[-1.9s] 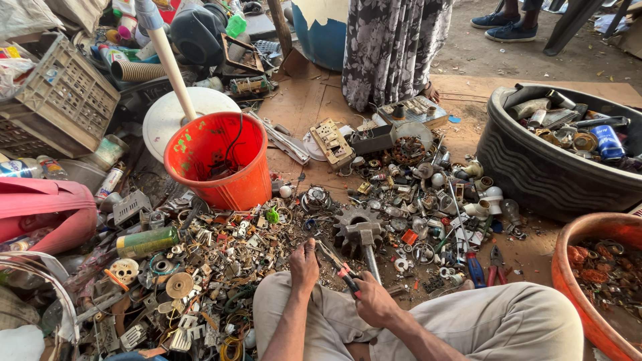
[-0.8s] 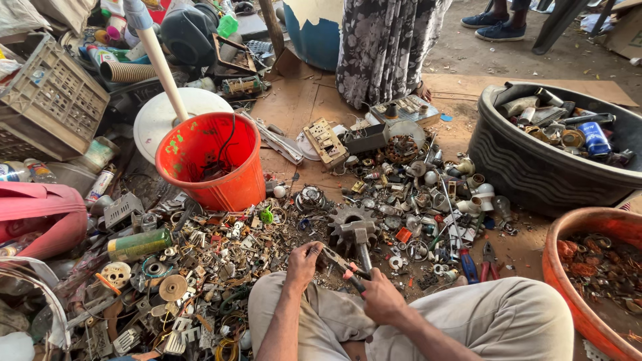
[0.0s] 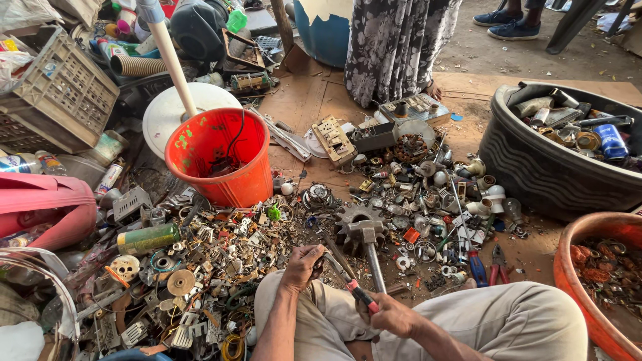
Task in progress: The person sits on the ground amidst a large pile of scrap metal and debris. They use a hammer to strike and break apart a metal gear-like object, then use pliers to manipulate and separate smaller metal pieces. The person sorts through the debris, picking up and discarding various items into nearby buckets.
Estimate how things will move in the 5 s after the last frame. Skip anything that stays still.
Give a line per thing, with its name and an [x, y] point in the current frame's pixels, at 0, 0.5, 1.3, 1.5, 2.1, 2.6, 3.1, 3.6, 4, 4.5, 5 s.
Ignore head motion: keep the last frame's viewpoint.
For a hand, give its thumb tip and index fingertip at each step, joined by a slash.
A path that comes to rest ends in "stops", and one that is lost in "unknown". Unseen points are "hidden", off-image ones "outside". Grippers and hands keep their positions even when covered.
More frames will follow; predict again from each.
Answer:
red-and-black handled pliers: [350, 284] [349, 274] [353, 271] [353, 271] [351, 272] [350, 274] [351, 271] [342, 274] [347, 275] stops
small metal electrical part: [320, 260] [324, 248] [324, 246] [323, 248] [328, 248] [330, 244] [330, 242] [320, 244] [322, 246] stops
left hand: [321, 245]/[325, 255] [322, 242]/[328, 253] [319, 243]/[326, 239] [316, 241]/[326, 240] [327, 250]/[331, 243] [326, 246]/[328, 240] [326, 250]/[329, 242] [317, 244]/[324, 241] [323, 243]/[326, 240] [318, 242]/[323, 242] [320, 244]/[320, 242]
right hand: [377, 324]/[372, 317] [370, 307]/[365, 298] [370, 304]/[371, 299] [373, 306]/[371, 298] [367, 306]/[359, 292] [365, 309]/[355, 300] [368, 302]/[363, 303] [357, 304]/[356, 302] [363, 312]/[355, 306] [367, 310]/[360, 305] [366, 313]/[361, 308]

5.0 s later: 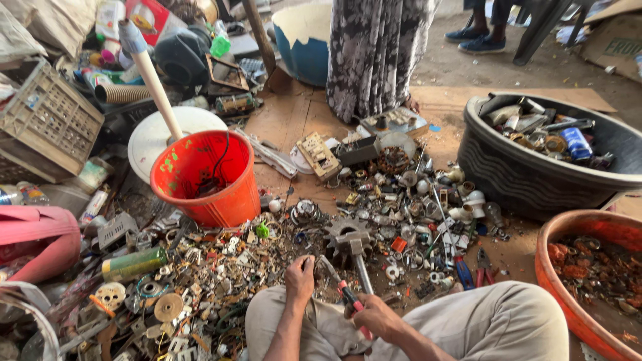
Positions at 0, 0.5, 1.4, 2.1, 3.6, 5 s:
red-and-black handled pliers: [343, 286] [338, 270] [323, 251] [317, 242] [315, 238] [314, 253]
steel hammer: [359, 261] [359, 261] [359, 257] [353, 235] [372, 249] [371, 246]
small metal electrical part: [317, 261] [336, 240] [334, 236] hidden [334, 227] [333, 240]
left hand: [311, 257]/[311, 255] [326, 252]/[333, 260] [346, 266]/[348, 274] [349, 267]/[349, 277] [343, 268]/[342, 266] [333, 244]/[326, 243]
right hand: [359, 324]/[354, 319] [355, 309]/[351, 303] [360, 265]/[355, 277] [356, 249]/[361, 247] [369, 269]/[375, 272] [363, 262]/[370, 263]

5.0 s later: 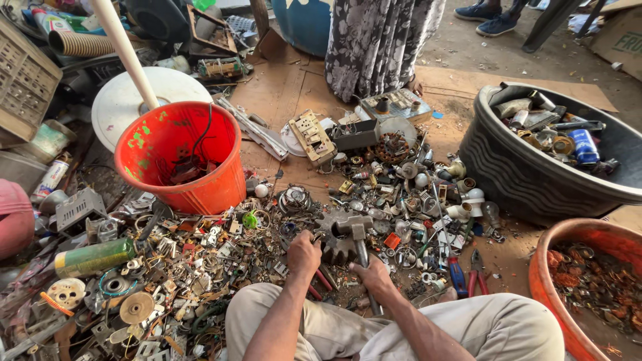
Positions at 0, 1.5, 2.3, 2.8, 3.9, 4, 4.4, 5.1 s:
small metal electrical part: [320, 237] [324, 239] [320, 234] [336, 261] [325, 271] [324, 271] [325, 273] hidden
left hand: [320, 241]/[312, 239] [323, 244]/[315, 243] [321, 238]/[312, 239] [341, 260]/[337, 259] [314, 262]/[319, 259] [314, 263]/[319, 259] [312, 262]/[324, 258] [319, 259]/[325, 257]
right hand: [352, 264]/[359, 265] [358, 254]/[362, 242] [359, 263]/[363, 263] [351, 258]/[347, 256] [362, 289]/[357, 284] [369, 285]/[365, 280] [372, 256]/[368, 243] [398, 255]/[398, 252]

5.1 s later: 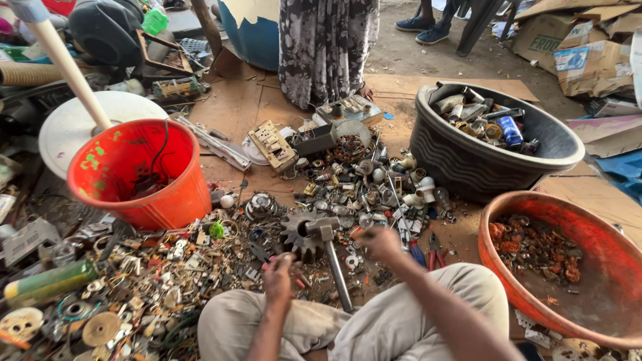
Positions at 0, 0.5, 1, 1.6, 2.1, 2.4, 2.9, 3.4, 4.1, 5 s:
flat beige scrap plate: hidden hidden hidden hidden hidden hidden hidden [393, 175] [390, 183] [388, 193]
left hand: [286, 256]/[293, 254] [288, 253]/[288, 257] [287, 258]/[269, 241] [236, 310]/[217, 305] [280, 340]/[270, 336] [295, 348]/[290, 344] [326, 339]/[326, 333] [356, 309]/[357, 305] [364, 253]/[354, 243] [371, 213]/[373, 212]
right hand: [358, 240]/[359, 238] [375, 219]/[380, 217] [362, 213]/[369, 210] [359, 208]/[365, 205] [362, 209]/[367, 207] [371, 217]/[371, 218] [377, 204]/[374, 204] [402, 179]/[398, 175] [399, 185]/[392, 181] [397, 189]/[389, 185]

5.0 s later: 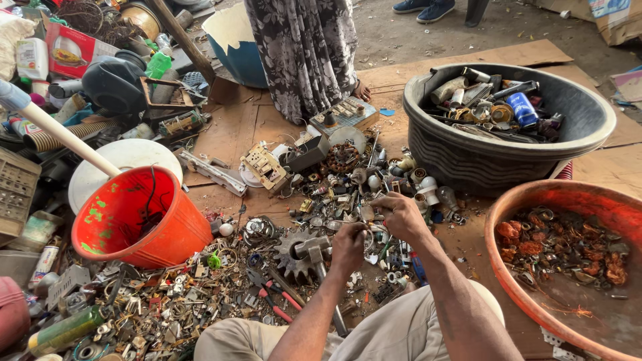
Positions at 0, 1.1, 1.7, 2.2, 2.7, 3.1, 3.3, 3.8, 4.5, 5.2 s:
flat beige scrap plate: [370, 211] [382, 199] [385, 185] [389, 189] [324, 224] [326, 224] [326, 230] hidden hidden hidden
left hand: [363, 231]/[366, 228] [343, 223]/[345, 226] [360, 237]/[361, 231] [361, 232]/[362, 220] [325, 243]/[328, 239] [304, 252]/[307, 253] [287, 261]/[291, 260] [277, 284]/[275, 282] [283, 272]/[287, 269] [278, 277]/[286, 276]
right hand: [379, 206]/[372, 202] [383, 205]/[391, 195] [374, 199]/[375, 190] [378, 198]/[377, 193] [334, 242]/[332, 224] [339, 240]/[329, 227] [349, 230]/[334, 225] [349, 227]/[341, 233] [310, 293]/[309, 305] [319, 268]/[315, 273]

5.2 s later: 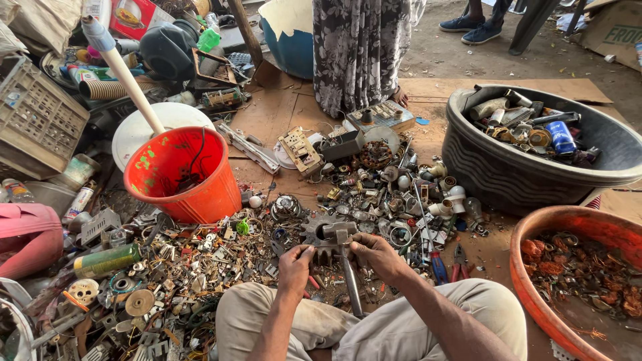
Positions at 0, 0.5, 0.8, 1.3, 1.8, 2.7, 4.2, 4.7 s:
steel hammer: [344, 254] [344, 254] [344, 254] [344, 254] [344, 254] [344, 228] [340, 238] [330, 245]
thin metal wire strip: [331, 246] [329, 247] [329, 246] [333, 252] [301, 256] [309, 249] hidden hidden
left hand: [310, 247]/[317, 249] [305, 254]/[309, 251] [314, 256]/[317, 250] [323, 260]/[326, 257] [299, 257]/[300, 253] [305, 254]/[306, 256] stops
right hand: [353, 244]/[347, 249] [348, 251]/[343, 249] [350, 253]/[345, 250] [347, 248]/[344, 249] [364, 242]/[374, 233] [335, 245]/[339, 240] [341, 250]/[348, 254] [338, 256]/[343, 257]

